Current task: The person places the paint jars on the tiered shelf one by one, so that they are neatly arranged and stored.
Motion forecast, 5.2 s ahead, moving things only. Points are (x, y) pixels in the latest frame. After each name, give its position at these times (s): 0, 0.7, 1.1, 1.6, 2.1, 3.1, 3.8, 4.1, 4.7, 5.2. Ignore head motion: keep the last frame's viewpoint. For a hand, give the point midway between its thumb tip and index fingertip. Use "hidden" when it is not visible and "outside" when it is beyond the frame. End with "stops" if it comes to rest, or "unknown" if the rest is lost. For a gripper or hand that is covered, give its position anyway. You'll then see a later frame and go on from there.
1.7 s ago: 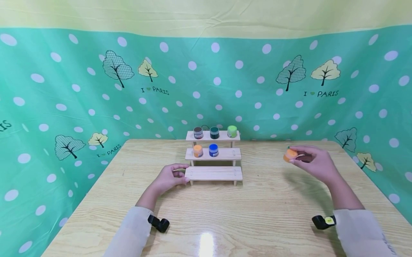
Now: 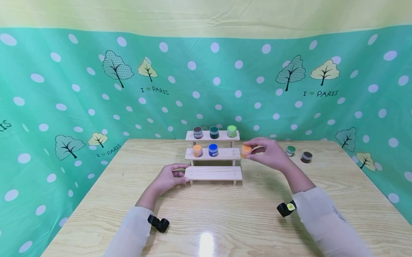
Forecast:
orange paint jar: (246, 151) (234, 151) stops
right hand: (244, 152) (232, 151) (231, 150) (234, 148) (242, 148) (261, 148) (282, 149) (293, 151) (310, 154) (317, 156)

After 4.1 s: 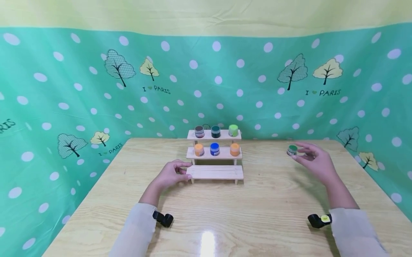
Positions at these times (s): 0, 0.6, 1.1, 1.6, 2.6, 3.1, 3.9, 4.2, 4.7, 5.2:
dark brown paint jar: (308, 157) (308, 157) (308, 157) (308, 157) (308, 157) (308, 156) (300, 153) (296, 153) (288, 152) (275, 154)
right hand: (295, 150) (312, 153) (319, 155) (317, 156) (308, 155) (307, 154) (300, 152) (295, 152) (287, 151) (273, 155)

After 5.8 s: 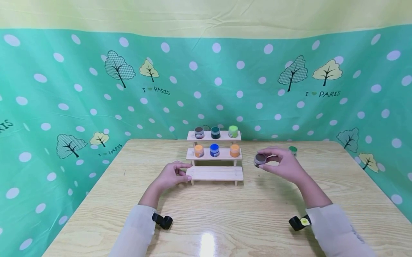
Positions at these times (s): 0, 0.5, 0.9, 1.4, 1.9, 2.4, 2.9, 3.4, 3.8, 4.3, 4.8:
dark brown paint jar: (260, 160) (250, 165) (241, 170) (228, 170) (218, 170) (208, 171) stops
right hand: (258, 160) (247, 166) (238, 170) (225, 170) (214, 171) (205, 171) (204, 172) (211, 169) (218, 168) (227, 166) (238, 164)

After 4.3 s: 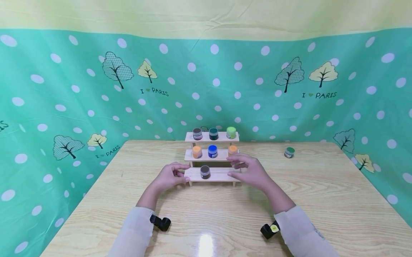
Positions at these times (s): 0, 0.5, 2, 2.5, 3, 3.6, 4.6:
right hand: (225, 167) (236, 165) (274, 155) (285, 154) (292, 152) (290, 152) (286, 151)

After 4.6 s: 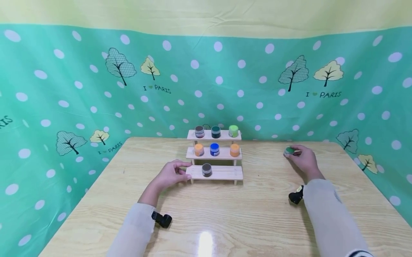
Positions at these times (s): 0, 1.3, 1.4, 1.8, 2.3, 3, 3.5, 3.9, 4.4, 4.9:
green paint jar: (289, 153) (281, 156) (280, 157) (273, 161) (262, 167) (247, 172) (238, 172) (230, 170) (226, 170) (225, 170)
right hand: (288, 151) (280, 154) (279, 156) (272, 160) (260, 167) (245, 174) (236, 173) (228, 170) (223, 171) (226, 169)

